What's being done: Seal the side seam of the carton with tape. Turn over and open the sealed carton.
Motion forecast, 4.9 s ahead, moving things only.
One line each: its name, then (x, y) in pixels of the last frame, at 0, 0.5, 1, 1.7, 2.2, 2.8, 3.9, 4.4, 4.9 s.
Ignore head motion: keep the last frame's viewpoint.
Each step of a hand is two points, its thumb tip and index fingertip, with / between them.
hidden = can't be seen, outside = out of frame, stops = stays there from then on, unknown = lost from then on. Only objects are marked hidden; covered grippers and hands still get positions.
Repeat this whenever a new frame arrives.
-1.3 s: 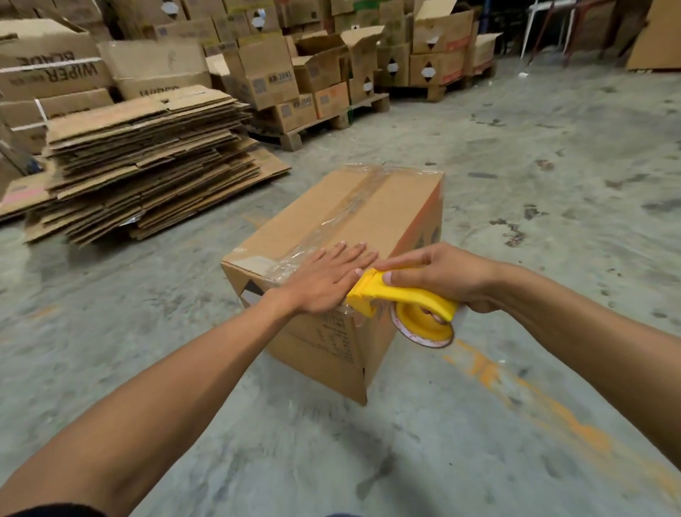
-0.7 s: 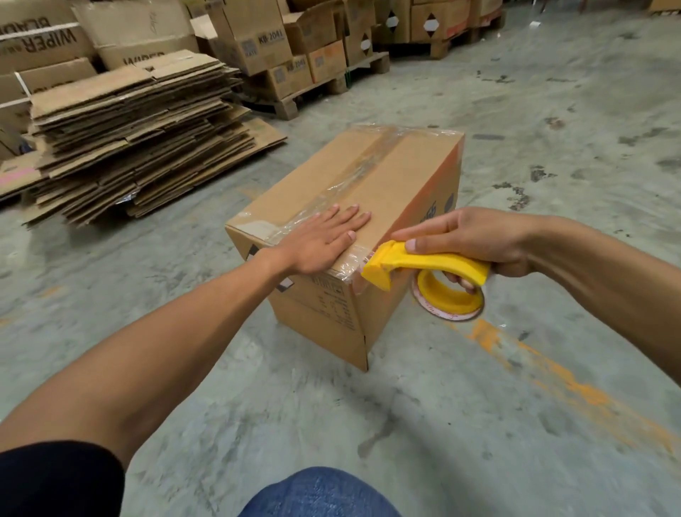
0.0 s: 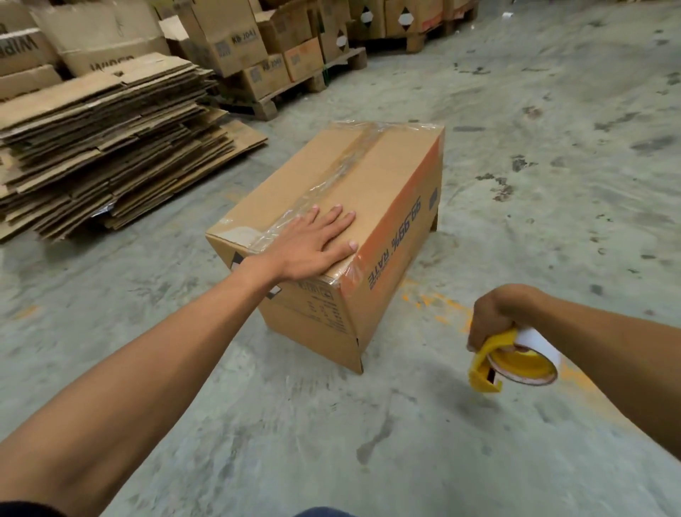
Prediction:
brown cardboard carton with orange stripe: (335, 229) (327, 233) (303, 256) (298, 258) (278, 263) (149, 166) (219, 285) (214, 284) (200, 286)
yellow tape dispenser with tape roll: (513, 360) (418, 378) (363, 400) (357, 391) stops
left hand: (354, 242)/(352, 210) (301, 271)/(308, 233) (178, 305)/(184, 271) (165, 247)/(163, 232) (167, 252)/(148, 240) (34, 237)/outside (84, 384)/(74, 387) (65, 400)/(89, 408) (91, 432)/(48, 415)
right hand: (468, 351)/(491, 349) (401, 374)/(381, 359) (396, 416)/(336, 402) (300, 210)/(288, 200) (355, 194)/(384, 178) (261, 154)/(291, 109) (281, 201)/(287, 198) (295, 224)/(293, 208) (300, 242)/(287, 209)

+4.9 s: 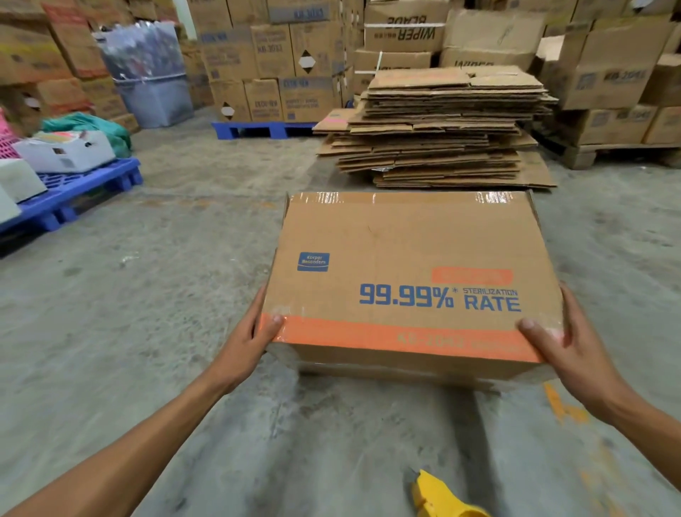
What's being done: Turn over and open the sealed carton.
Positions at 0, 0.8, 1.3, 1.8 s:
left hand: (281, 314)/(274, 283) (312, 287)/(292, 253) (316, 341)/(281, 292) (306, 326)/(298, 333)
right hand: (521, 321)/(536, 282) (497, 292)/(522, 255) (492, 361)/(541, 297) (482, 371)/(517, 329)

